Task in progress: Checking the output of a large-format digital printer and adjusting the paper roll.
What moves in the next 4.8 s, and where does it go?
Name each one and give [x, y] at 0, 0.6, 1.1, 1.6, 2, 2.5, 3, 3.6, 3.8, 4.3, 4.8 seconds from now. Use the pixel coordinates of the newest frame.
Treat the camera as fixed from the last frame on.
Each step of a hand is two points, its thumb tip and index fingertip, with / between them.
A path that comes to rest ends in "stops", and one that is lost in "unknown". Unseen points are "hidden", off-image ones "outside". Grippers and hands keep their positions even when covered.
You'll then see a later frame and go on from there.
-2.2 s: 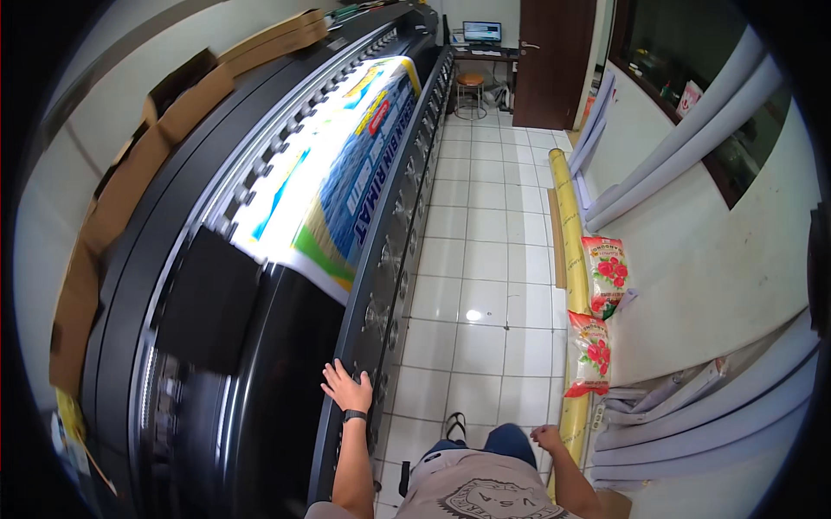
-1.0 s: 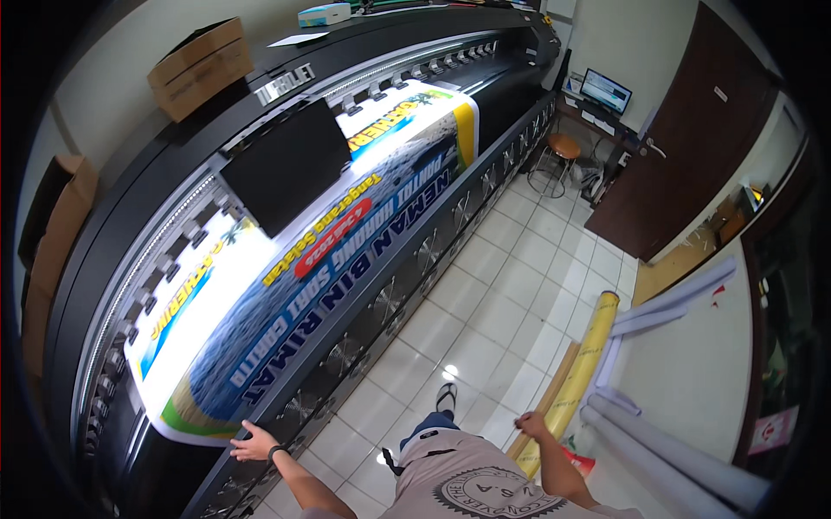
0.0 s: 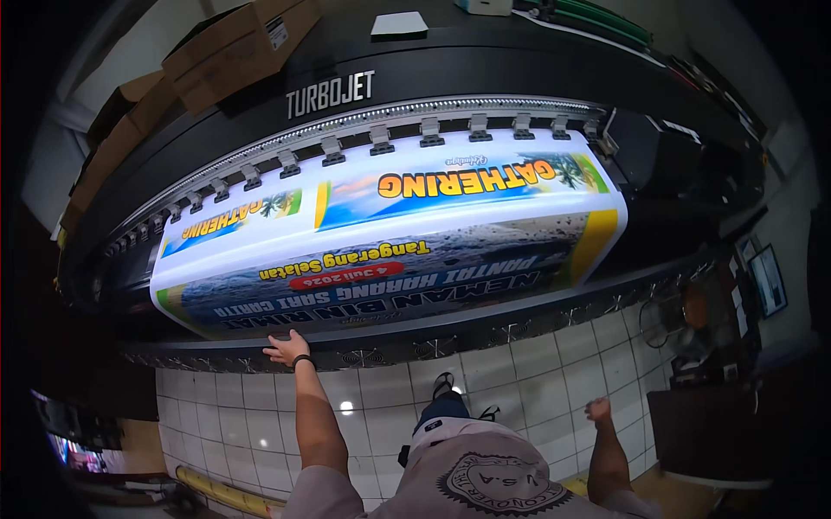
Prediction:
left hand: [288, 335]/[265, 340] [291, 340]/[275, 340] stops
right hand: [585, 407]/[587, 405] [595, 288]/[583, 299] [594, 279]/[596, 307] [599, 275]/[595, 298] [591, 272]/[591, 298] [589, 272]/[595, 302] stops

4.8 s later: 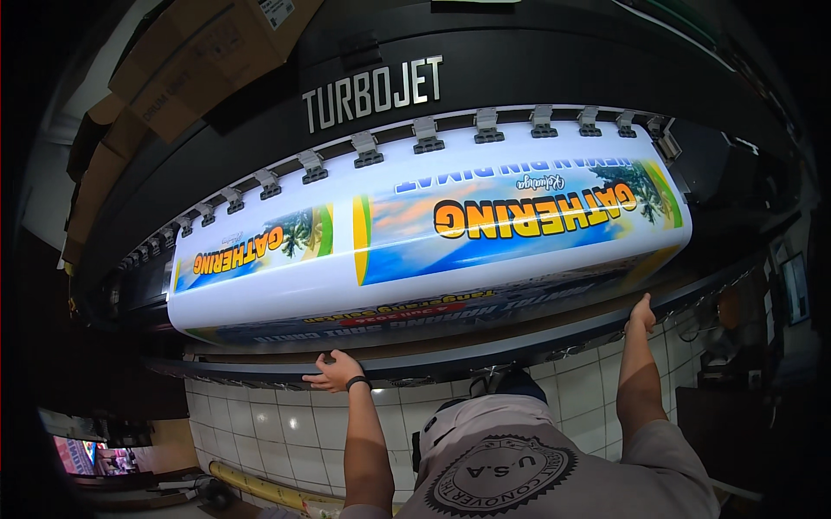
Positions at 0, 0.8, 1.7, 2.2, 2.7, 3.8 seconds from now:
printed banner sheet: [428, 253] [428, 253] [428, 253] [428, 253] [428, 253] [209, 272]
right hand: [647, 293]/[648, 321] [644, 292]/[644, 315] [644, 294]/[645, 319] [647, 289]/[647, 316] [652, 286]/[644, 310] [479, 303]/[474, 299]

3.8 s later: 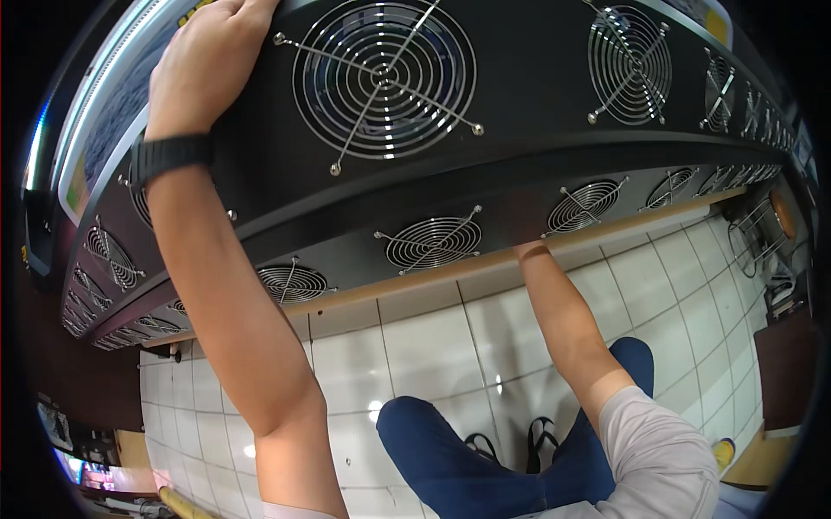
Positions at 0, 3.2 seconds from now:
printed banner sheet: [110, 110] [502, 223]
left hand: outside/[265, 4] [163, 43]/[162, 32]
right hand: [509, 202]/[501, 202] [501, 250]/[495, 267]

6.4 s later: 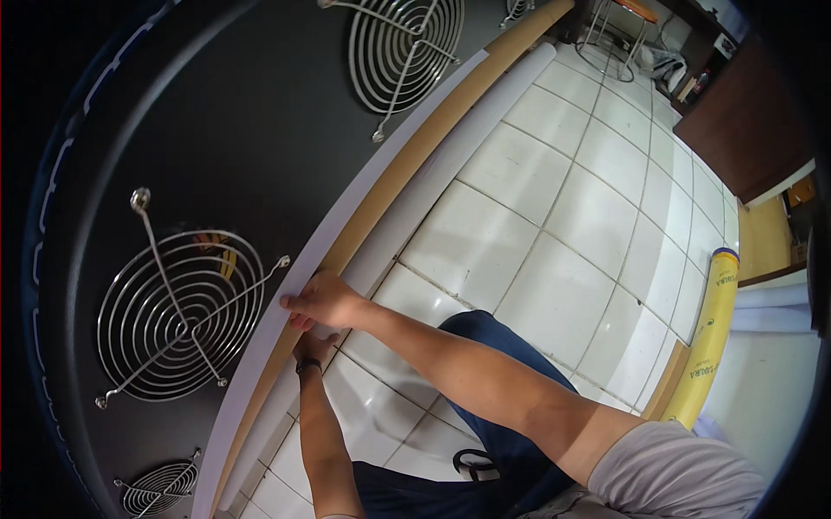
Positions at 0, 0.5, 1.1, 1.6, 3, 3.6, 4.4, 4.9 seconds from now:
printed banner sheet: [305, 266] [306, 248] [304, 241] [293, 257] [297, 250] [304, 241] [303, 238] [325, 232]
white paper roll: [357, 279] [392, 271] [400, 277] [394, 293] [406, 276] [405, 274] [416, 270] [402, 241]
left hand: [338, 338]/[310, 315] [355, 356]/[328, 326] [352, 356]/[328, 342] [356, 359]/[334, 348] [366, 357]/[329, 340] [363, 354]/[329, 337] [375, 347]/[350, 333] unknown

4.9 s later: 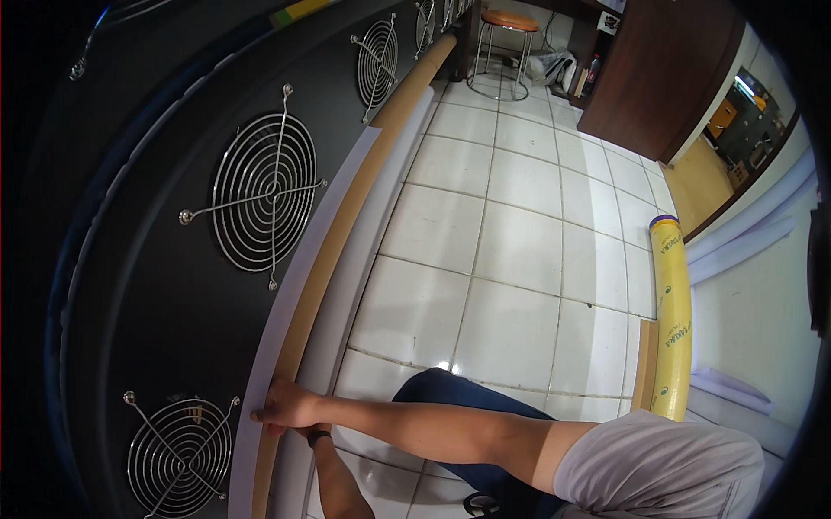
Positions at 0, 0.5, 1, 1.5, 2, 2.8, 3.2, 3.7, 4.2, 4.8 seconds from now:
printed banner sheet: [270, 344] [274, 334] [277, 380] [266, 438] [258, 436] [263, 424] [267, 432] [269, 433] [268, 425] [263, 421]
white paper roll: [346, 326] [328, 309] [441, 127] stops
right hand: [254, 417]/[270, 426] [250, 419]/[267, 428] [264, 409]/[268, 411] [288, 402]/[300, 407] [291, 394]/[296, 399] [296, 405]/[302, 403] [296, 440]/[300, 437] [280, 431]/[294, 433] [284, 425]/[300, 429] [296, 416]/[300, 416]

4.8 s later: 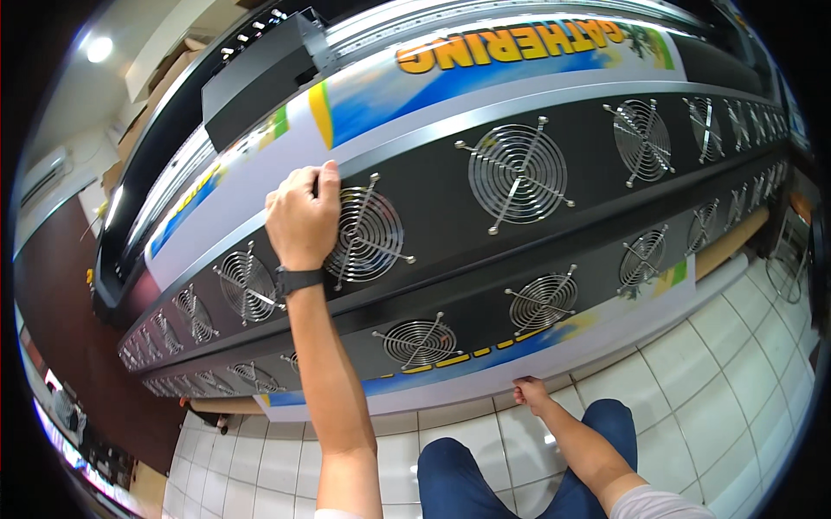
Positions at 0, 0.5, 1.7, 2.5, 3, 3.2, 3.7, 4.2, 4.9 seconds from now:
left hand: [331, 165]/[322, 178] [339, 163]/[325, 170] [335, 165]/[327, 178] [336, 164]/[326, 169] [330, 167]/[320, 172] [326, 169]/[316, 174] [321, 165]/[313, 172] stops
right hand: [513, 381]/[514, 383] [517, 385]/[515, 384] [524, 380]/[522, 382] [521, 389]/[519, 391] [516, 390]/[513, 390] [515, 388]/[511, 388] [508, 384]/[509, 390] [498, 390]/[498, 397] [501, 389]/[505, 394]

